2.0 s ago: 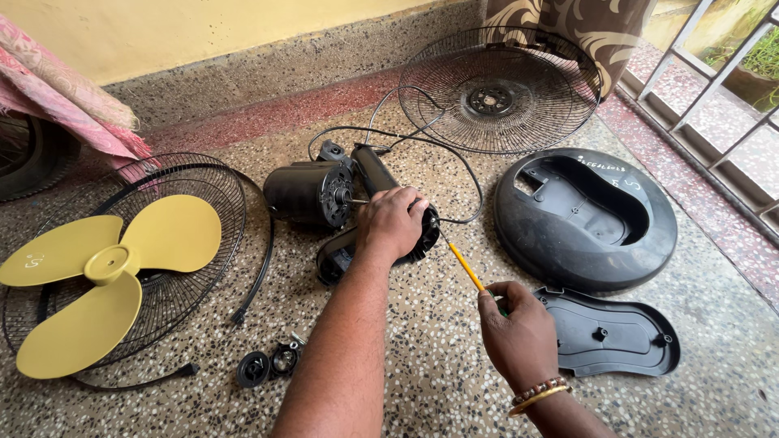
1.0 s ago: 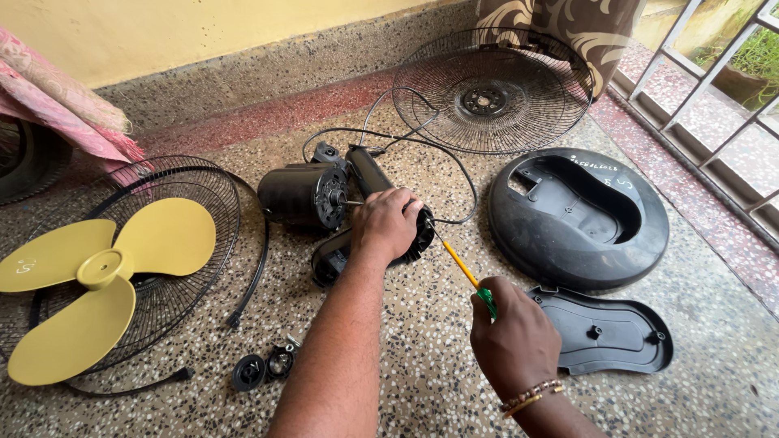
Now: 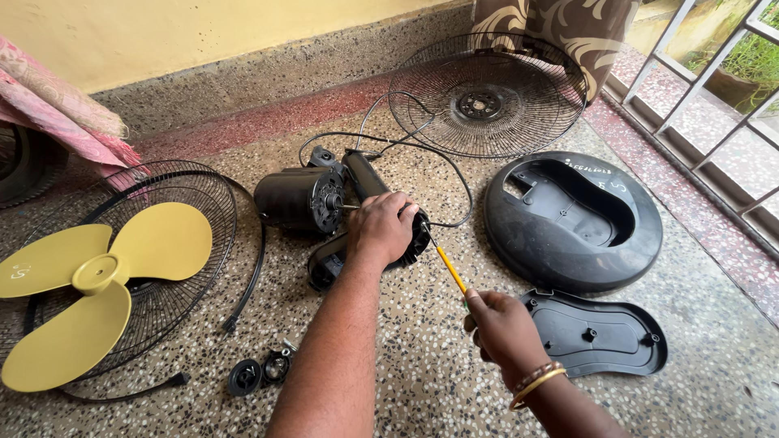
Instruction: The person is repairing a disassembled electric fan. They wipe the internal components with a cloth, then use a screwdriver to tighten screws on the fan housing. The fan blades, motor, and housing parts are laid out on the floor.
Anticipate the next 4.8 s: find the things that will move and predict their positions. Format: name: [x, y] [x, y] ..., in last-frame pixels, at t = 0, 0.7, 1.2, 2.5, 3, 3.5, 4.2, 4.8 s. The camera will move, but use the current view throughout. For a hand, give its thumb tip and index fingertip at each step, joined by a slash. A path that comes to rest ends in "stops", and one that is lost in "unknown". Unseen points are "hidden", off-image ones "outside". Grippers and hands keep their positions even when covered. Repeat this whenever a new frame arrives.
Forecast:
left hand: [417, 208]/[408, 204] [416, 206]/[408, 202] [416, 206]/[407, 200] [416, 206]/[409, 204] [415, 206]/[408, 203] [415, 208]/[408, 205] [413, 205]/[410, 208] [405, 195]/[404, 193]
right hand: [464, 295]/[468, 315] [471, 306]/[487, 309] [476, 303]/[486, 308] [472, 300]/[483, 299] [472, 300]/[482, 300] [473, 299]/[483, 298] [472, 295]/[479, 306] [471, 292]/[475, 299]

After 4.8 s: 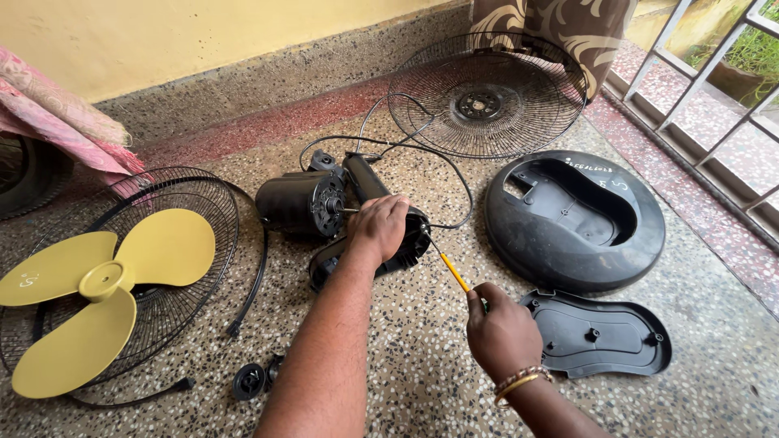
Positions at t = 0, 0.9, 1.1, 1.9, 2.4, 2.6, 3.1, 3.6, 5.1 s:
yellow screwdriver with green handle: [461, 282] [461, 290] [456, 288] [400, 320] stops
patterned cleaning cloth: hidden hidden hidden hidden hidden hidden [367, 407] [440, 229] [404, 263]
left hand: [402, 197]/[402, 194] [399, 200]/[403, 199] [401, 200]/[404, 201] [397, 200]/[413, 206] stops
right hand: [469, 293]/[474, 300] [464, 300]/[452, 310] [454, 307]/[448, 330] [447, 229]/[443, 230] [450, 222]/[447, 228] [376, 313]/[370, 312] [351, 401]/[331, 377] [410, 254]/[416, 245] [433, 245]/[430, 242]

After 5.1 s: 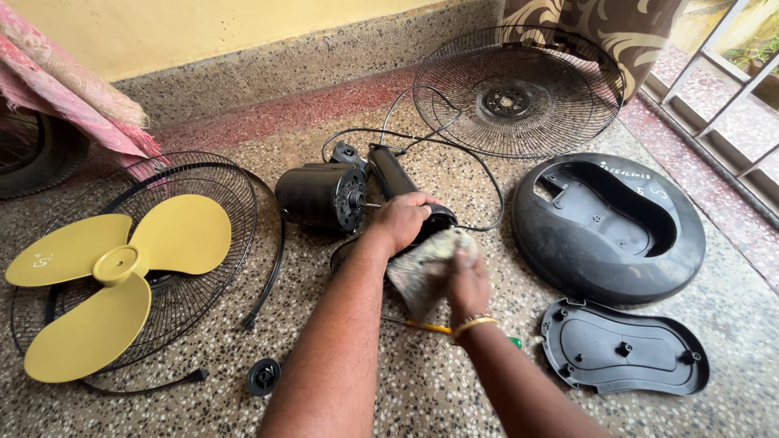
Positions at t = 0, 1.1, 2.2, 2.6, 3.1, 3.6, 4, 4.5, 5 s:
patterned cleaning cloth: [428, 265] [449, 245] [556, 229] [428, 269] [457, 256] [444, 249] [414, 268] [483, 246] [433, 265]
right hand: [460, 248]/[457, 244] [438, 266]/[449, 250] [543, 222]/[562, 222] [457, 278]/[448, 261] [460, 265]/[468, 254] [454, 250]/[458, 248] [409, 301]/[414, 270] [495, 255]/[492, 238] [449, 273]/[446, 264]

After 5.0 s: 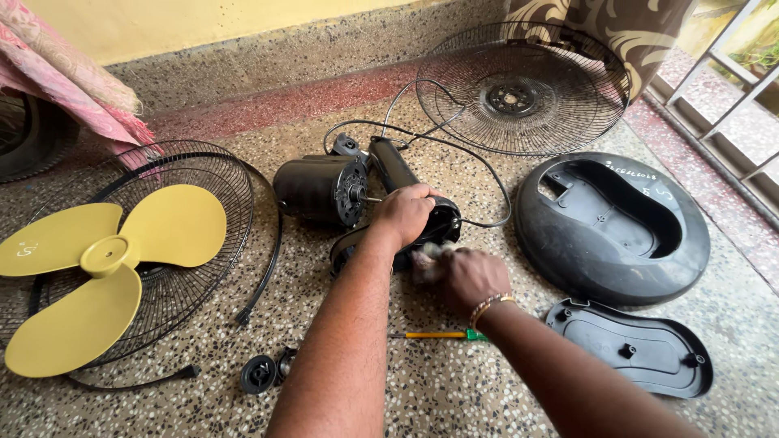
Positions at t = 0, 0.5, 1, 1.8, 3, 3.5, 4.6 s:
patterned cleaning cloth: [430, 262] [526, 255] [430, 253] [417, 288] [402, 278] [366, 209] [488, 255]
left hand: [430, 202]/[439, 198] [366, 210]/[361, 195] [351, 242]/[349, 228] [341, 250]/[350, 233] [343, 257]/[348, 234] [331, 267]/[338, 238] [397, 278]/[384, 254]
right hand: [446, 270]/[443, 260] [541, 242]/[539, 230] [409, 280]/[403, 268] [374, 315]/[377, 305] [416, 246]/[412, 246] [339, 272]/[342, 242] [512, 238]/[504, 236]

